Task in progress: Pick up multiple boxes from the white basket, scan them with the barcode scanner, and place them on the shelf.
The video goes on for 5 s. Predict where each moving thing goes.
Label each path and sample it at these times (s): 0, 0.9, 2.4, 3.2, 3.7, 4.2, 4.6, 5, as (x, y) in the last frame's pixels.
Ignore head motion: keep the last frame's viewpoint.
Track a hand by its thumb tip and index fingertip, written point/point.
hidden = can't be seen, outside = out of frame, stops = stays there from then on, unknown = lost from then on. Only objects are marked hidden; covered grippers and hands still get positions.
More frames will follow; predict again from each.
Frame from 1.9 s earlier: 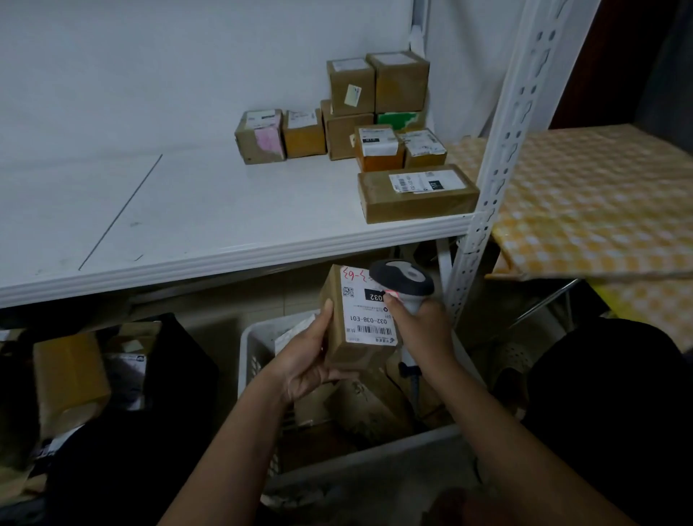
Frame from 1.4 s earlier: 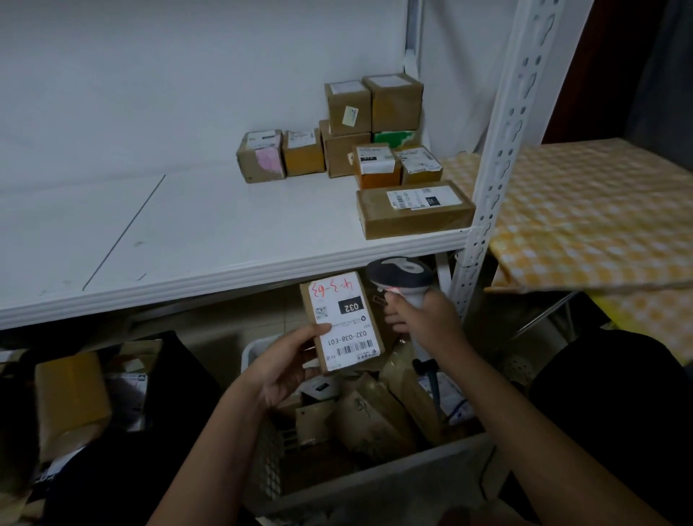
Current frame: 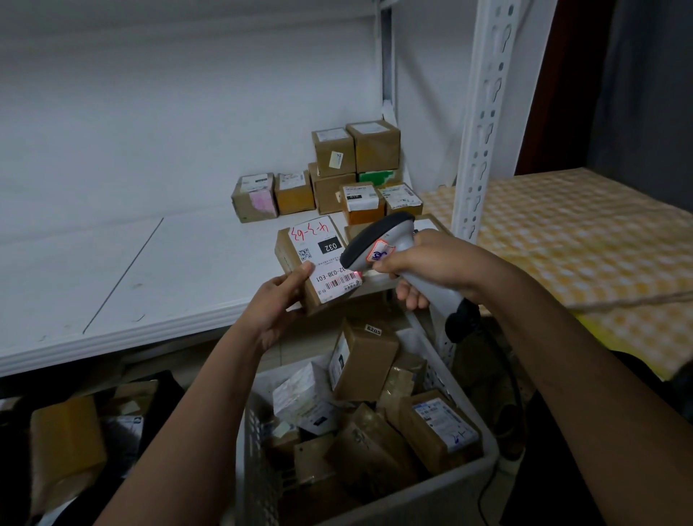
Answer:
gray and black barcode scanner: (395, 252) (426, 246) (471, 227) (412, 300) (423, 363) (470, 361) (461, 356) (415, 343)
cardboard box with red 4-3-63 on label: (317, 261) (317, 234) (404, 176) (399, 180) stops
cardboard box with blue 2-1-5 on label: (437, 431) (437, 431) (437, 431) (437, 431) (437, 431) (440, 424) (433, 410) (366, 397)
left hand: (311, 265)/(311, 272) (305, 230)/(310, 236) (405, 172)/(392, 162) (343, 294)/(346, 280) (377, 416)/(376, 417) (433, 417)/(441, 435) (421, 394)/(424, 406) (346, 379)/(360, 397)
right hand: (375, 264)/(388, 279) (410, 253)/(415, 272) (454, 232)/(456, 246) (397, 312)/(404, 328) (410, 368)/(419, 388) (455, 365)/(461, 381) (446, 359)/(450, 378) (400, 349)/(401, 362)

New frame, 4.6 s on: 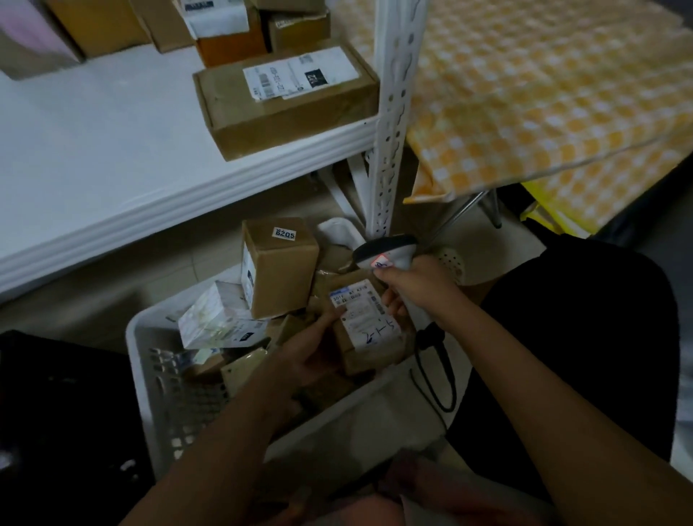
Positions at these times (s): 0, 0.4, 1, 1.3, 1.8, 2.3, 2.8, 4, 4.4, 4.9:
gray and black barcode scanner: (393, 262) (329, 265) (223, 176) (133, 72) (120, 52) (119, 47) (253, 95) (244, 156) (287, 253) (343, 244)
cardboard box with blue 2-1-5 on label: (364, 321) (275, 339) (110, 259) (100, 183) (127, 163) (126, 154) (69, 152) (138, 45) stops
left hand: (348, 309)/(353, 317) (240, 329)/(266, 341) (107, 309)/(118, 284) (101, 226)/(98, 208) (125, 196)/(119, 187) (124, 185)/(121, 182) (54, 142)/(9, 112) (120, 85)/(81, 36) (146, 273)/(152, 247) (242, 274)/(231, 268)
right hand: (375, 269)/(381, 291) (309, 277)/(313, 291) (190, 203)/(211, 225) (72, 109)/(125, 156) (63, 106)/(138, 152) (65, 99)/(135, 147) (210, 125)/(237, 153) (221, 175)/(238, 191) (269, 274)/(290, 289) (326, 251)/(327, 261)

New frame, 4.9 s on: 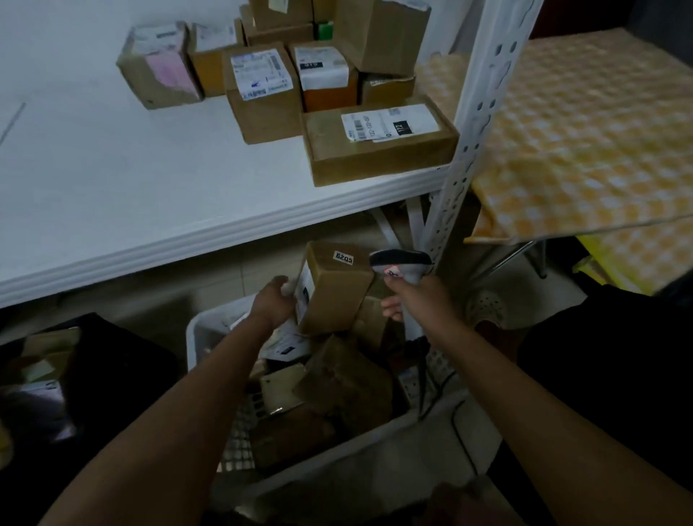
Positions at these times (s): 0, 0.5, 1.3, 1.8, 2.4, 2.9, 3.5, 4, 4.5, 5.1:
gray and black barcode scanner: (404, 273) (389, 272) (394, 275) (404, 272) (408, 285) (390, 285) (398, 129) outside (287, 23) outside
cardboard box with 15H label: (332, 287) (335, 292) (334, 293) (344, 297) (352, 303) (318, 327) (190, 231) (160, 86) (163, 87) (158, 81)
left hand: (302, 290)/(290, 283) (308, 307)/(306, 287) (336, 279)/(330, 271) (317, 293)/(333, 311) (335, 311)/(345, 320) (297, 349)/(310, 343) (167, 260)/(216, 246) (152, 108)/(191, 126) (156, 103)/(198, 127) (147, 100)/(191, 121)
right hand: (387, 277)/(386, 286) (373, 270)/(377, 272) (377, 273)/(381, 277) (384, 272)/(383, 275) (394, 282)/(393, 291) (370, 293)/(368, 298) (358, 156)/(361, 190) (230, 24)/(271, 81) (232, 54)/(275, 108) (230, 37)/(272, 93)

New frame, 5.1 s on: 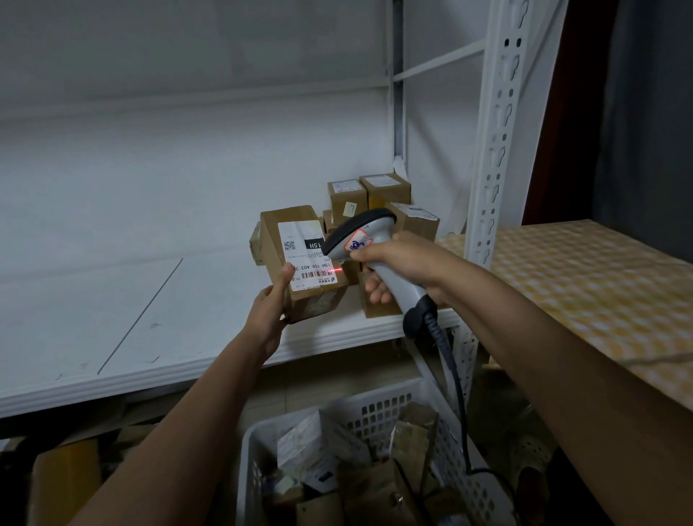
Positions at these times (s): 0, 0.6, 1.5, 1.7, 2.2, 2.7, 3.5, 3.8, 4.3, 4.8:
gray and black barcode scanner: (371, 242) (344, 256) (293, 265) (297, 264) (303, 269) (343, 358) (410, 426) (415, 423) (419, 417) (402, 332)
cardboard box with 15H label: (302, 261) (214, 304) (212, 256) (228, 246) stops
worn cardboard box with 220 label: (377, 495) (377, 495) (377, 495) (377, 495) (377, 495) (377, 495) (384, 502) (386, 504) (382, 507) (353, 413)
left hand: (290, 268)/(303, 277) (241, 290)/(198, 287) (224, 257)/(219, 255) (241, 249)/(235, 244) (244, 260)/(242, 250) (282, 358)/(298, 344) (388, 513)/(374, 471) (392, 514)/(379, 463) (385, 524)/(380, 465) (346, 396)/(328, 350)
right hand: (350, 254)/(361, 271) (326, 268)/(339, 280) (279, 272)/(291, 290) (284, 273)/(295, 290) (290, 276)/(300, 290) (333, 373)/(351, 388) (396, 433)/(406, 453) (403, 430)/(412, 450) (405, 420)/(412, 439) (385, 338)/(387, 353)

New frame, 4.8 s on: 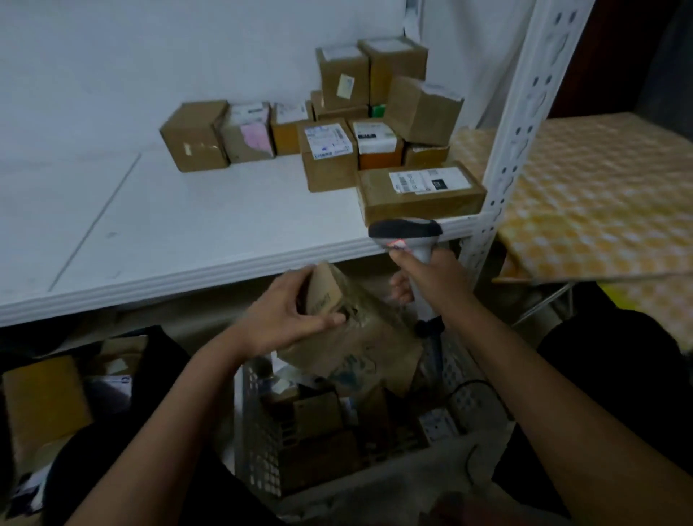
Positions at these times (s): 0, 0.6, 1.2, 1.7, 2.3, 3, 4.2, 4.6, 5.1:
gray and black barcode scanner: (412, 243) (380, 159) (338, 153) (344, 156) (351, 114) (363, 107) (459, 83) (446, 103) (447, 110)
worn cardboard box with 220 label: (352, 334) (278, 208) (284, 210) (283, 208) (279, 146) (279, 142) outside (387, 16) (390, 12)
left hand: (345, 317)/(322, 264) (316, 262)/(293, 187) (236, 210)/(261, 254) (260, 227)/(274, 247) (272, 182)/(285, 190) (272, 174)/(285, 184) outside/(372, 8) (378, 28)/outside (377, 36)/(364, 26)
right hand: (391, 250)/(392, 268) (358, 167)/(361, 189) (319, 162)/(326, 180) (326, 168)/(329, 187) (327, 133)/(337, 151) (337, 124)/(347, 145) (439, 90)/(439, 118) (429, 106)/(427, 139) (429, 114)/(427, 143)

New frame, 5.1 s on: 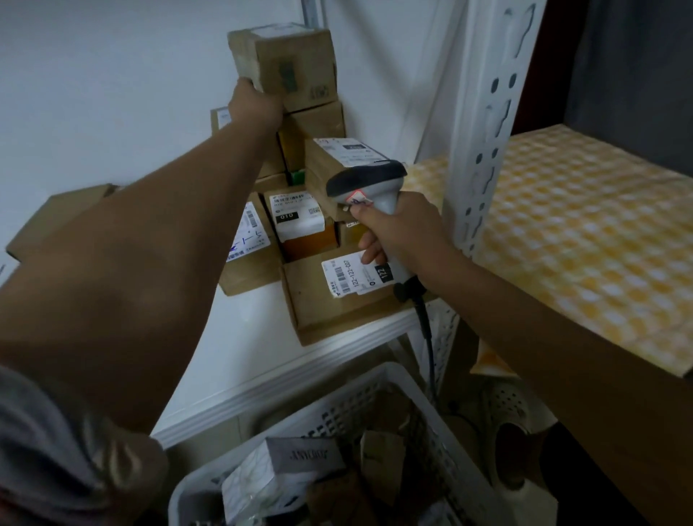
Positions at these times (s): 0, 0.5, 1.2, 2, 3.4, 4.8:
gray and black barcode scanner: (375, 193) (324, 338) (443, 429) (434, 413) (267, 321) (228, 342)
worn cardboard box with 220 label: (284, 67) (272, 80) stops
taped cardboard box with red 4-2-65 on label: (383, 456) (383, 456) (383, 456) (366, 458) (193, 388) (194, 388)
left hand: (274, 97)/(257, 84) (193, 267)/(188, 242) (389, 473)/(362, 443) (369, 470)/(331, 441) (127, 454)/(146, 444) (183, 454)/(209, 423)
right hand: (352, 201)/(358, 234) (300, 363)/(320, 380) (428, 437)/(438, 457) (417, 422)/(419, 437) (239, 345)/(261, 349) (175, 396)/(222, 402)

